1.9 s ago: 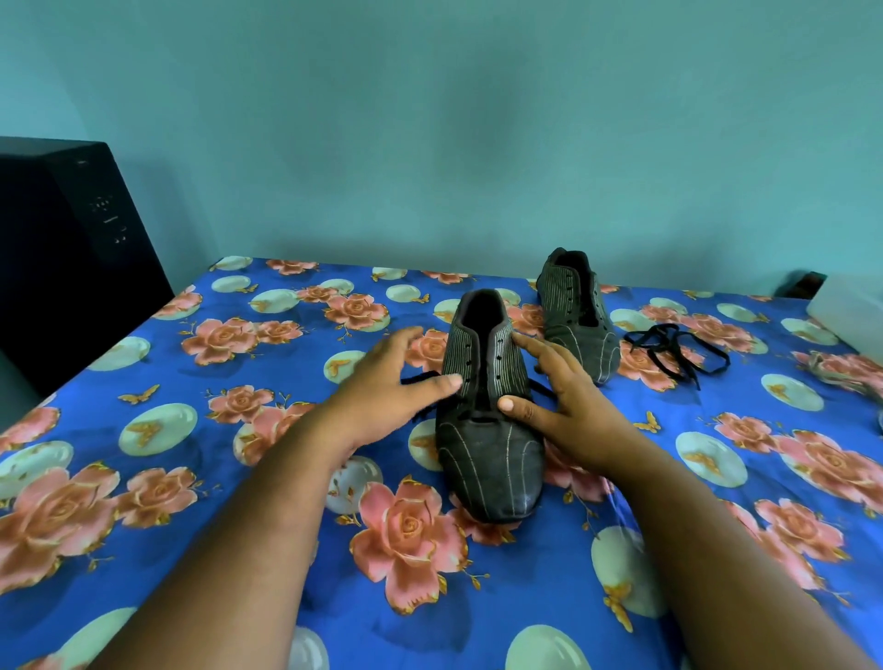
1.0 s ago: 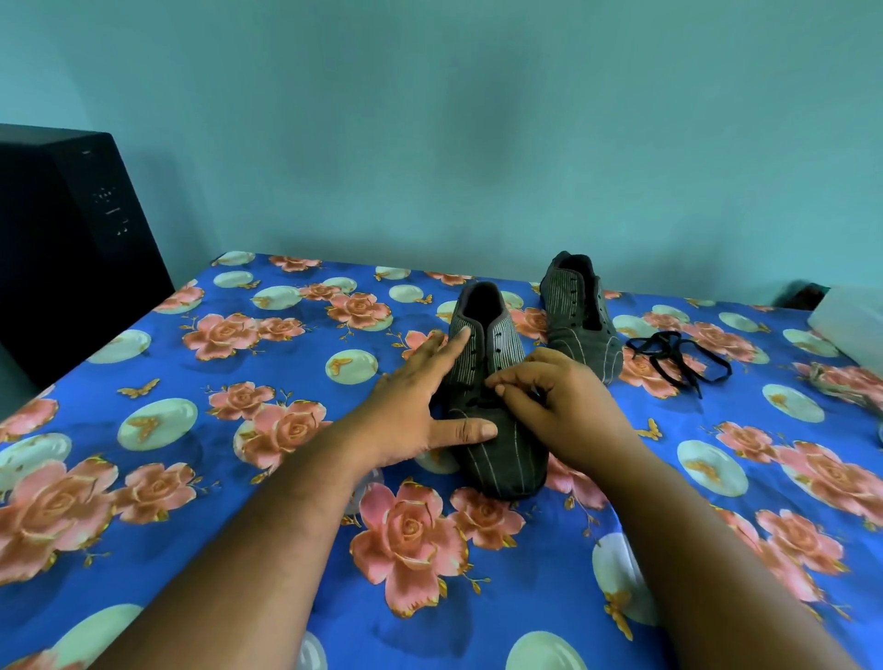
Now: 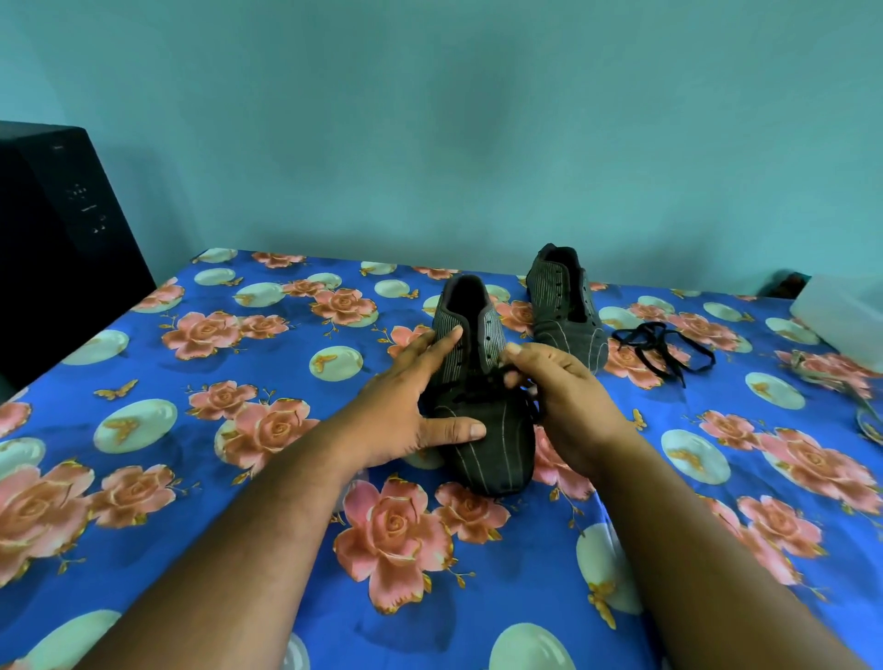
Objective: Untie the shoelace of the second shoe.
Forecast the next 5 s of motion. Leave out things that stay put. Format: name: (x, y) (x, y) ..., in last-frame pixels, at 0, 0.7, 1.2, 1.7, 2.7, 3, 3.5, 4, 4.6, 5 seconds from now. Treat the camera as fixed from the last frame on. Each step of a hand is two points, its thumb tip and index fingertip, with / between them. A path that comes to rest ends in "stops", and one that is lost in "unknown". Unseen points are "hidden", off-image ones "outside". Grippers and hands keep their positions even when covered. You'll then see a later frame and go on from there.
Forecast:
black shoelace: (502, 377) (513, 384) (528, 371) (486, 385) (549, 387) (519, 388) (483, 389) (486, 387) (478, 380) (462, 375)
left hand: (485, 433)/(462, 326) (485, 434)/(459, 329) (489, 435)/(461, 329) (488, 432)/(459, 328) (488, 435)/(461, 329) (488, 420)/(464, 328) (477, 392)/(472, 387) (468, 386)/(461, 390) (472, 373)/(473, 387) (453, 343)/(452, 365)
right hand: (503, 348)/(504, 381) (509, 346)/(508, 376) (598, 311)/(578, 335) (494, 374)/(500, 374) (623, 309)/(616, 325) (532, 350)/(530, 335) (494, 383)/(493, 372) (503, 356)/(511, 370) (487, 398)/(492, 360) (487, 401)/(492, 361)

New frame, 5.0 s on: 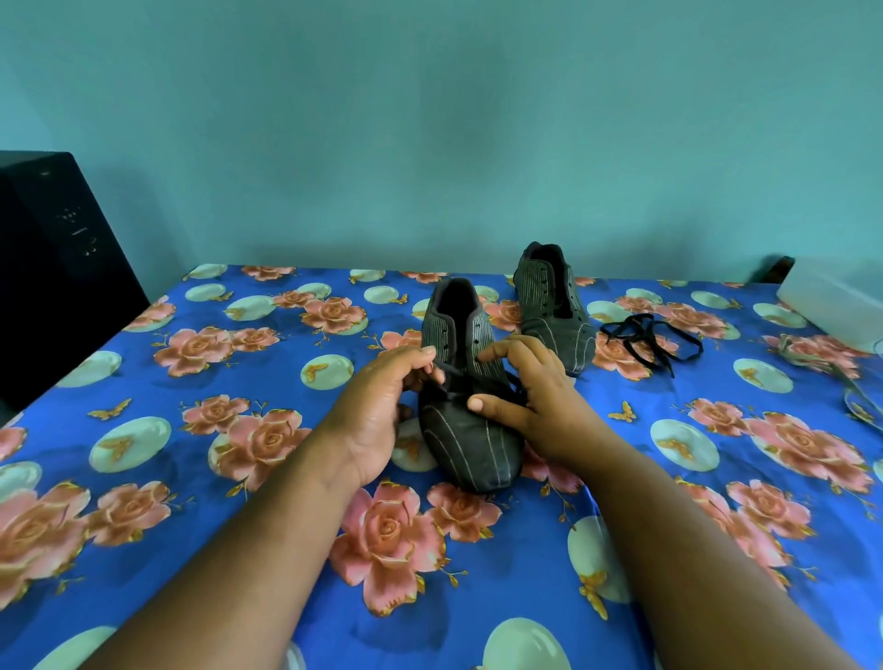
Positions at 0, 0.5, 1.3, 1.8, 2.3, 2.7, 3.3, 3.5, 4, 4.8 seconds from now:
black shoelace: (444, 377) (433, 368) (440, 386) (424, 376) (450, 383) (429, 369) (412, 397) (379, 384) (470, 388) (447, 396)
left hand: (436, 346)/(436, 368) (401, 341)/(408, 362) (433, 345)/(423, 327) (369, 338)/(374, 350) (439, 362)/(433, 369) (419, 348)/(403, 334) (404, 334)/(408, 369) (319, 324)/(334, 348) (454, 385)/(449, 359) (462, 427)/(453, 333)
right hand: (473, 401)/(478, 361) (472, 400)/(477, 359) (472, 400)/(477, 359) (471, 399)/(478, 361) (472, 399)/(479, 360) (472, 400)/(478, 360) (472, 400)/(479, 360) (468, 402)/(479, 362) (489, 372)/(494, 377) (455, 399)/(458, 395)

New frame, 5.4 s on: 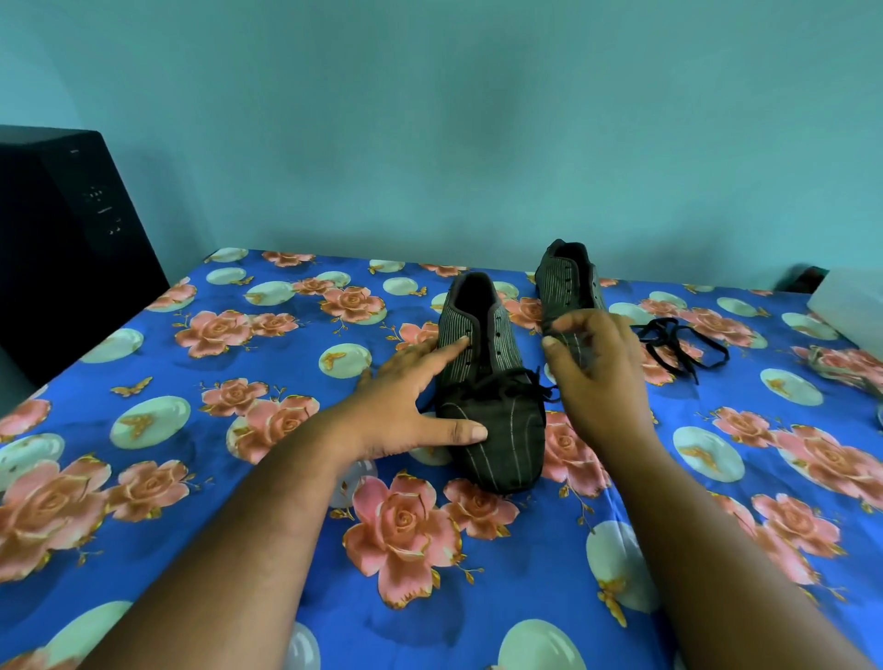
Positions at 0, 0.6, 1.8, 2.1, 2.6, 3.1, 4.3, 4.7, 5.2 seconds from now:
black shoelace: (520, 380) (473, 390) (489, 385) (539, 383) (489, 381) (551, 374) (559, 381) (551, 379) (538, 378)
left hand: (483, 434)/(469, 333) (484, 433)/(464, 331) (484, 436)/(466, 330) (485, 437)/(467, 331) (483, 435)/(466, 330) (486, 438)/(466, 325) (490, 437)/(497, 352) stops
right hand: (548, 339)/(553, 330) (480, 387)/(481, 379) (501, 357)/(502, 362) (589, 319)/(590, 323) (498, 362)/(505, 364) (558, 332)/(565, 336) (588, 324)/(595, 316) (562, 338)/(568, 346) (519, 389)/(526, 377)

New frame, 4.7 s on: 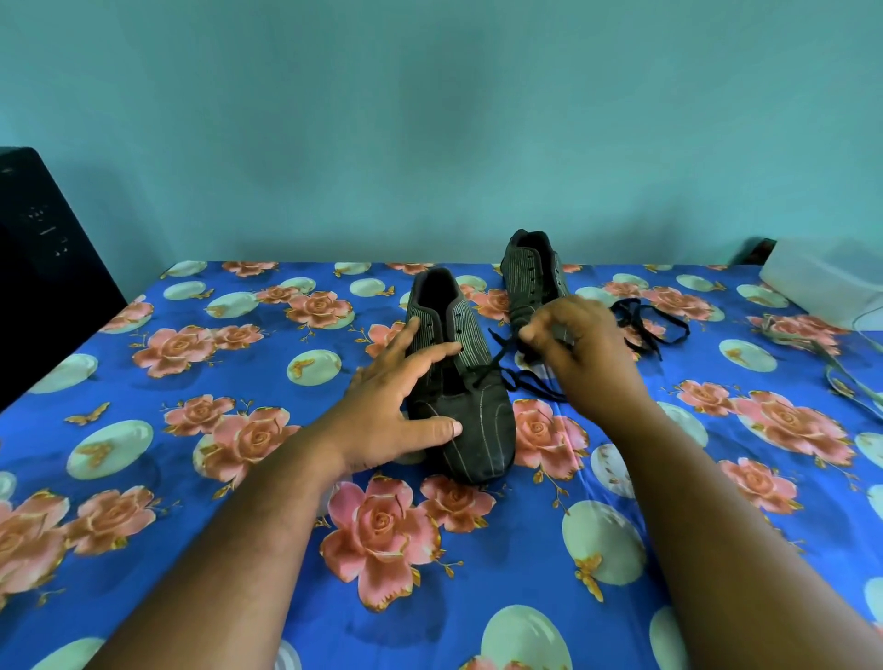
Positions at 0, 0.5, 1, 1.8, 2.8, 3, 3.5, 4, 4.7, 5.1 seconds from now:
dark shoe with white stitching: (455, 380) (455, 379) (456, 379) (454, 379) (457, 371) (460, 370) (445, 358) stops
black shoelace: (517, 367) (505, 368) (544, 369) (518, 380) (547, 394) (535, 397) (583, 427) (674, 401) (638, 395) (658, 315)
left hand: (460, 429)/(463, 345) (461, 430)/(463, 343) (459, 430)/(464, 346) (458, 427)/(462, 342) (466, 417)/(446, 324) (489, 401)/(481, 322) (539, 429)/(550, 376) (593, 414)/(580, 379) (615, 392)/(622, 385) (627, 323)/(635, 303)
right hand: (525, 327)/(531, 334) (487, 380)/(493, 368) (556, 302)/(558, 312) (508, 355)/(508, 349) (569, 381)/(560, 370) (553, 420)/(548, 422) (633, 465)/(609, 450) (747, 403)/(707, 382) (674, 406)/(651, 406) (677, 318)/(658, 306)

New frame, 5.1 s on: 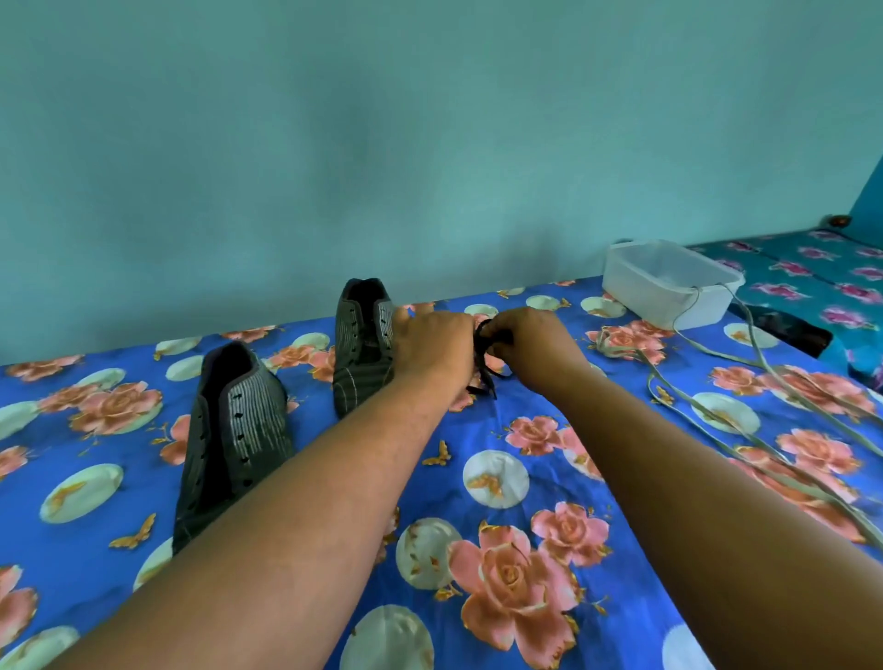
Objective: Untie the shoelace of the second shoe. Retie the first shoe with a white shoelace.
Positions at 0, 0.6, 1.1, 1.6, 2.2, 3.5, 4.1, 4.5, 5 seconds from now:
dark shoe with white stitching: (232, 442) (232, 442) (232, 442) (268, 460) (251, 460) (255, 583) stops
white shoelace: (745, 450) (745, 450) (745, 450) (745, 450) (745, 450) (745, 450) (807, 495) (737, 479) (568, 480)
left hand: (454, 366)/(460, 344) (474, 371)/(472, 374) (498, 431)/(486, 386) (246, 492)/(237, 433) (201, 532)/(186, 474) (647, 543)/(605, 462) (677, 552)/(667, 511) (677, 569)/(657, 523) (563, 607)/(557, 561)
right hand: (500, 353)/(482, 343) (498, 365)/(513, 358) (500, 427)/(510, 401) (301, 494)/(333, 453) (244, 484)/(249, 474) (693, 559)/(696, 540) (861, 538)/(873, 557) (766, 512)/(773, 547) (571, 469)/(598, 434)

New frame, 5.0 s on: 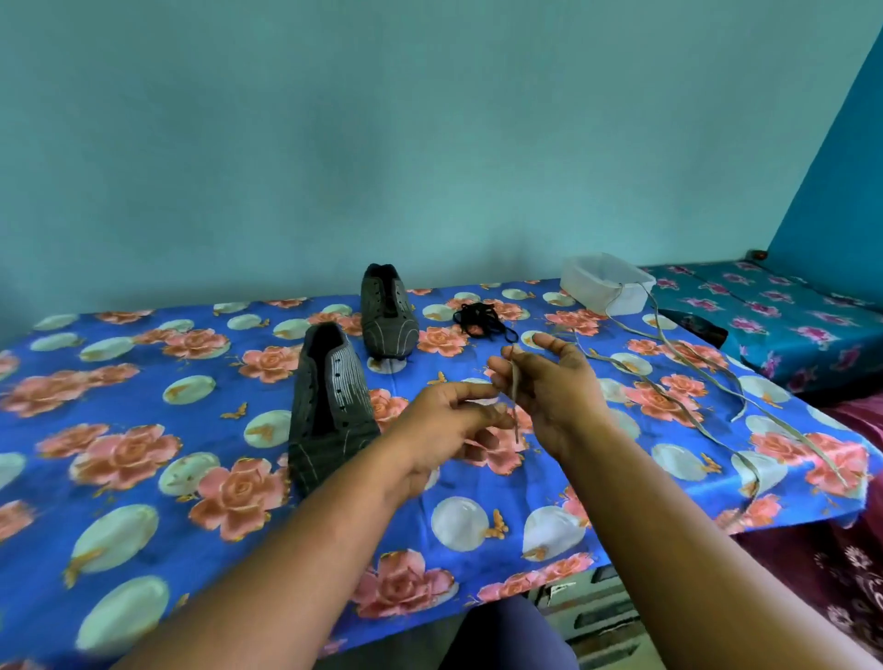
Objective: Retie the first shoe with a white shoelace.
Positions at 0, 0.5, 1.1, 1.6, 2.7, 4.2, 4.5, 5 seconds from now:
white shoelace: (515, 380) (345, 374) (249, 418) (287, 407) (290, 406) (285, 400) (307, 399) (291, 401)
left hand: (504, 412)/(503, 396) (304, 400)/(318, 398) (245, 414)/(248, 357) (159, 426)/(174, 405) (217, 420)/(228, 395) (176, 421)/(166, 418) (260, 401)/(272, 379) (191, 403)/(183, 420)
right hand: (513, 353)/(529, 339) (361, 348)/(382, 329) (242, 417)/(265, 432) (310, 394)/(326, 416) (301, 396)/(311, 412) (345, 389)/(350, 404) (320, 391)/(327, 415) (356, 391)/(366, 417)

